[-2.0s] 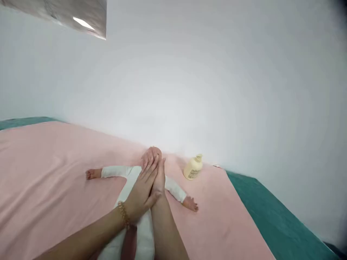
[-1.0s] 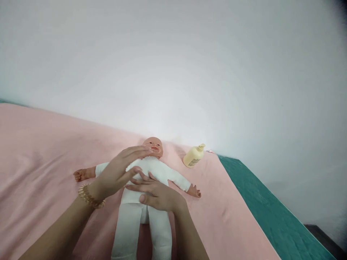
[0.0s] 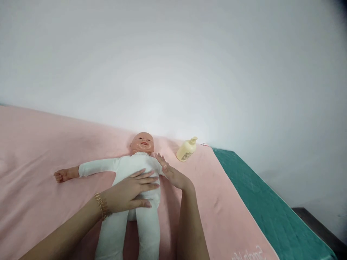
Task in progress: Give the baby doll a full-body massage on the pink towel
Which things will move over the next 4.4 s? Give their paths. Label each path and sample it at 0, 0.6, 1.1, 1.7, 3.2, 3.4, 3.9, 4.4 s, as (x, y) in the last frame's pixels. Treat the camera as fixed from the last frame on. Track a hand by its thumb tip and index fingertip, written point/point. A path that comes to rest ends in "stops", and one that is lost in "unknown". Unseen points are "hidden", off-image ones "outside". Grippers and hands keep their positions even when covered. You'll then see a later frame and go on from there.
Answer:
left hand: (151, 207)/(161, 186) (118, 163)/(124, 159) (121, 162)/(126, 158) (153, 209)/(163, 199) (127, 154)/(130, 157) (144, 176)/(147, 182) (144, 178)/(151, 171) (128, 158)/(129, 158)
right hand: (161, 165)/(154, 154) (119, 208)/(113, 183) (134, 174)/(141, 156) (153, 167)/(156, 158) (137, 174)/(147, 157) (147, 169)/(153, 158) (153, 170)/(157, 159) (141, 177)/(148, 161)

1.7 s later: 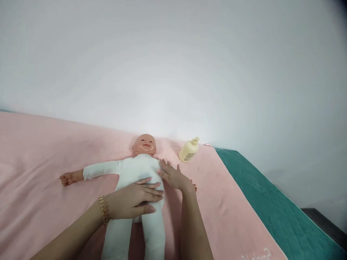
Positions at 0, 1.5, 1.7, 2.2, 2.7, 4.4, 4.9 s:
left hand: (157, 211)/(167, 200) (130, 156)/(133, 159) (147, 177)/(150, 183) (147, 180)/(153, 172) (130, 160)/(132, 160) unknown
right hand: (156, 168)/(159, 160) (140, 175)/(150, 158) (150, 171)/(156, 159) (155, 171)/(160, 161) (144, 179)/(151, 163) (181, 183)/(183, 171) (186, 188)/(188, 185)

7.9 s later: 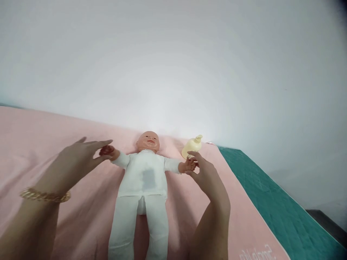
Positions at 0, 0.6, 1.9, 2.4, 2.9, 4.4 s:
left hand: (106, 150)/(111, 145) (140, 177)/(147, 175) unknown
right hand: (191, 171)/(187, 155) (157, 179)/(148, 170) (197, 180)/(195, 174) (165, 178)/(160, 170) (160, 180)/(152, 176) (188, 170)/(188, 169)

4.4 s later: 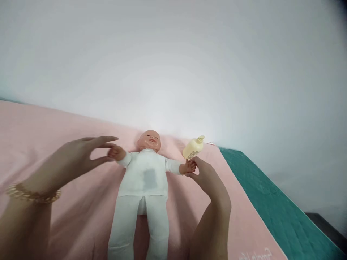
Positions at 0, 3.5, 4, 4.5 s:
left hand: (114, 152)/(114, 143) (114, 154)/(114, 152) unknown
right hand: (189, 171)/(189, 170) (189, 171)/(183, 158) (193, 182)/(192, 176) (196, 172)/(192, 164)

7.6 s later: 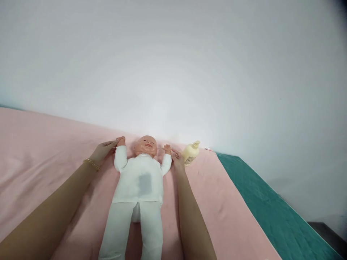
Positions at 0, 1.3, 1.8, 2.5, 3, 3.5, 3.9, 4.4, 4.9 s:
left hand: (122, 140)/(124, 143) (109, 158)/(108, 153) unknown
right hand: (167, 148)/(166, 146) (177, 170)/(178, 155) (172, 215)/(171, 199) (186, 178)/(182, 169) (162, 150)/(164, 143) (167, 149)/(167, 146) (174, 157)/(175, 152) (170, 212)/(169, 192) (175, 204)/(174, 189)

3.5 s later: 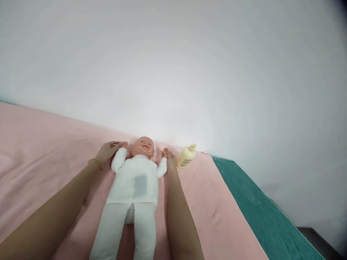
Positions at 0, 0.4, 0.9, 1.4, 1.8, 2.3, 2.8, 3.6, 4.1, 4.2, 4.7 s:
baby doll in white outfit: (135, 188) (134, 190) (133, 192) (133, 194) (134, 191) (135, 189) (135, 191) (132, 194) (132, 194) (131, 194) (134, 189)
left hand: (125, 144)/(124, 145) (115, 144)/(112, 134) unknown
right hand: (163, 150)/(164, 147) (170, 158)/(171, 153) (164, 214)/(164, 193) (169, 206)/(168, 191) (176, 155)/(176, 152) unknown

